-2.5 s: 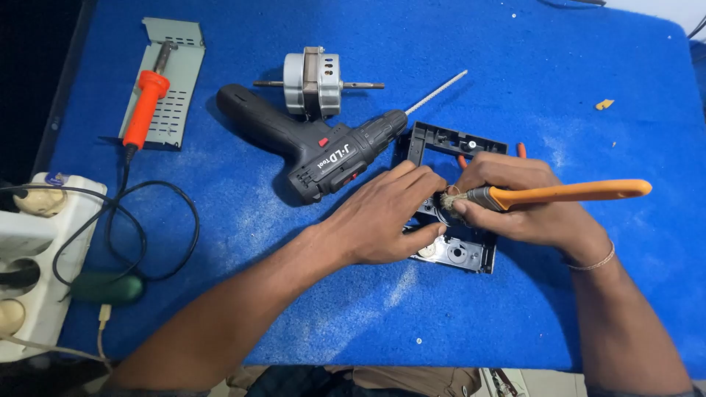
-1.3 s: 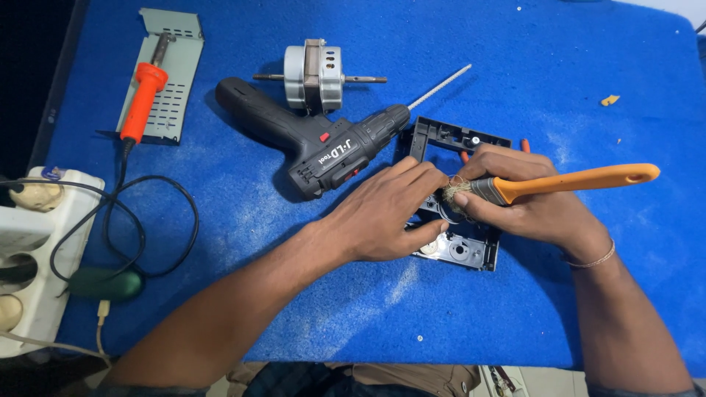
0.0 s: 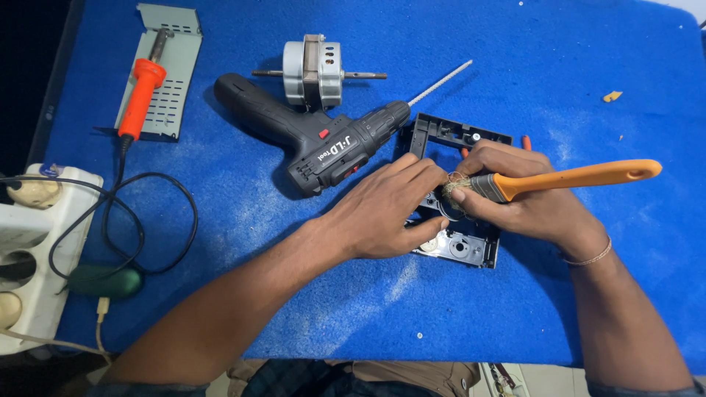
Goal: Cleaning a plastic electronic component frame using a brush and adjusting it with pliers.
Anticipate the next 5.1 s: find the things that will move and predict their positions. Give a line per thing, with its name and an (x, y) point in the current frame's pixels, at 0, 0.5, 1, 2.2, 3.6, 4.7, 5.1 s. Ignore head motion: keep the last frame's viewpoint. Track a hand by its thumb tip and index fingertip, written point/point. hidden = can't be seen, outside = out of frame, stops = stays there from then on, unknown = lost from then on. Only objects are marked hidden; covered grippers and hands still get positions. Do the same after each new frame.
right hand: (452, 194)/(457, 186) (453, 193)/(458, 185) (450, 194)/(456, 187) (458, 216)/(455, 210) (457, 207)/(452, 197) (454, 213)/(451, 209) (457, 211)/(455, 202)

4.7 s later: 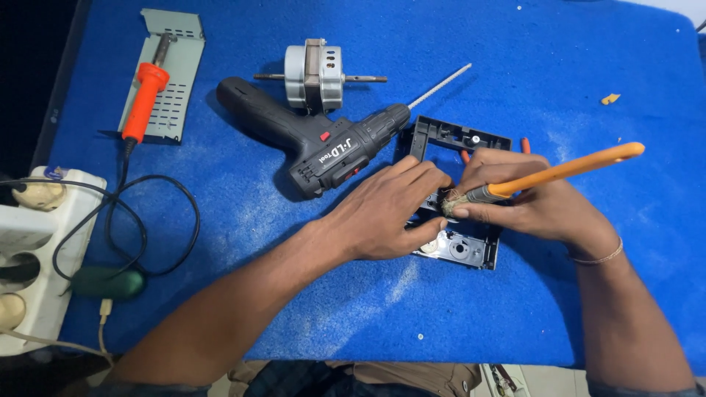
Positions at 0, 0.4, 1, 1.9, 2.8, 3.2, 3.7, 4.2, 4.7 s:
right hand: (454, 215)/(451, 210) (457, 212)/(455, 204) (456, 207)/(452, 201) (454, 206)/(453, 200) (452, 206)/(454, 200) (452, 206)/(455, 201) stops

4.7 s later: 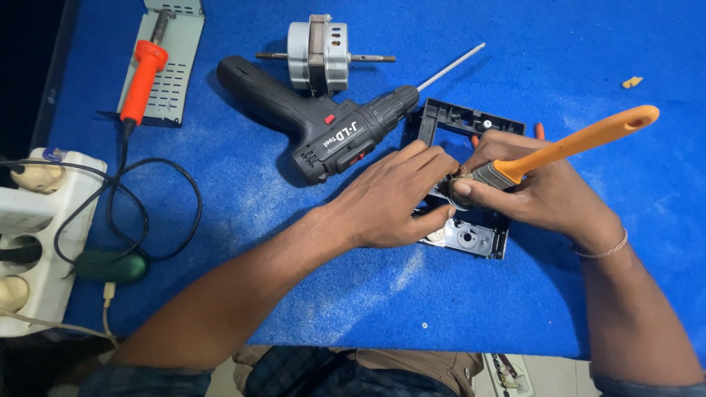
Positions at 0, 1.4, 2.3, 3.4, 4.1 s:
orange-handled brush: (537, 159) (537, 159) (547, 162) (568, 148) (619, 108)
black plastic drive frame with gears: (464, 180) (465, 180) (465, 179) (463, 180) (450, 192)
left hand: (451, 210)/(454, 183) (452, 210)/(452, 182) (452, 210)/(456, 179) (452, 210)/(459, 181) (442, 170)/(450, 159)
right hand: (458, 188)/(464, 183) (458, 188)/(465, 182) (462, 186)/(468, 184) (483, 185)/(491, 193) (547, 87)/(557, 119)

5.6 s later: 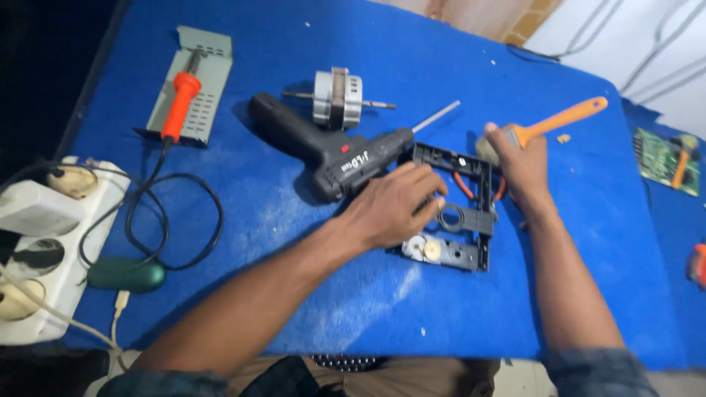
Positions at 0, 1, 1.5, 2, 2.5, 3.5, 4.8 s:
orange-handled brush: (535, 130) (539, 133) (558, 135) (559, 134) (546, 134) (570, 130) (549, 131)
black plastic drive frame with gears: (446, 207) (453, 204) (451, 204) (452, 204) (453, 205) (455, 205) (460, 223)
left hand: (441, 202)/(440, 195) (450, 211)/(447, 201) (448, 218)/(446, 202) (447, 228)/(445, 204) (446, 227)/(447, 204) (447, 229)/(448, 204) (453, 247)/(447, 222)
right hand: (488, 128)/(496, 144) (483, 133)/(487, 145) (520, 125)/(515, 137) (518, 128)/(520, 129) (505, 128)/(503, 131) (526, 122)/(512, 126) (534, 124)/(528, 127)

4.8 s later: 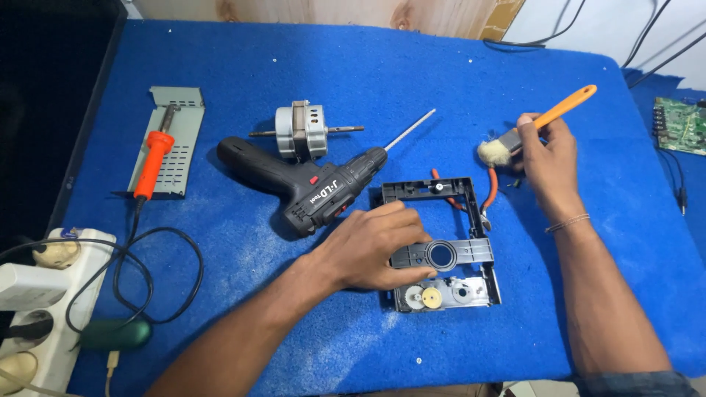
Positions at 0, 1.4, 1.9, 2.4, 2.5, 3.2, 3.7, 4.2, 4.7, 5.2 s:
orange-handled brush: (533, 127) (520, 137) (530, 130) stops
black plastic drive frame with gears: (437, 245) (437, 232) (443, 226) (439, 230) (437, 234) (443, 251) (443, 251) (438, 253) (405, 258) (396, 269)
red-handled pliers: (472, 203) (472, 203) (474, 202) (498, 179) (510, 167) (449, 181) (415, 201) (384, 192) (388, 191) (393, 202)
left hand: (432, 272)/(425, 243) (427, 256)/(424, 231) (436, 250)/(424, 222) (432, 256)/(422, 226) (430, 259)/(424, 232) (439, 238)/(434, 218) (419, 204)/(419, 183) (361, 153)/(400, 155) (408, 181)/(404, 183) (415, 193)/(417, 183)
right hand: (523, 117)/(520, 120) (490, 154)/(496, 178) (478, 213)/(485, 211) (494, 186)/(496, 187) (512, 170)/(511, 175) (464, 188)/(465, 194) (420, 228)/(419, 217) (426, 196)/(426, 184) (434, 213)/(440, 210) (416, 214)/(414, 212)

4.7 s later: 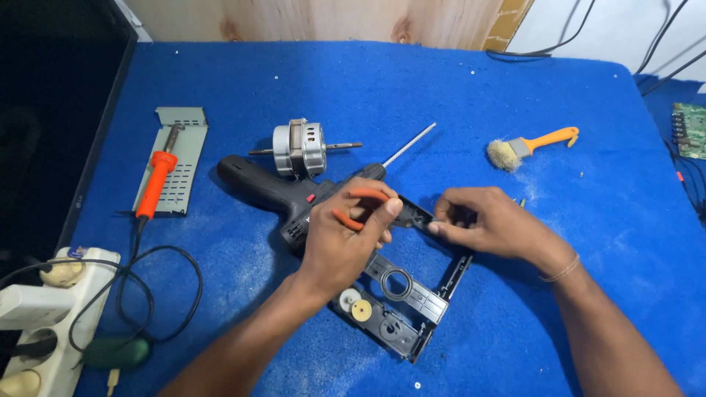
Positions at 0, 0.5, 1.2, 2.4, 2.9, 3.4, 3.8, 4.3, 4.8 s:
black plastic drive frame with gears: (403, 276) (393, 287) stops
left hand: (400, 201)/(397, 202) (408, 213)/(410, 202) (406, 215)/(403, 207) (398, 211)/(403, 195) (401, 213)/(405, 198) (401, 210)/(404, 196) (401, 210)/(405, 195) (401, 212)/(405, 195) (417, 223)/(416, 193)
right hand: (433, 229)/(439, 226) (413, 231)/(412, 229) (413, 232)/(411, 228) (413, 231)/(410, 229) (412, 231)/(410, 228) (412, 232)/(409, 228) (413, 233)/(410, 228) (412, 233)/(409, 223) (400, 248)/(406, 240)

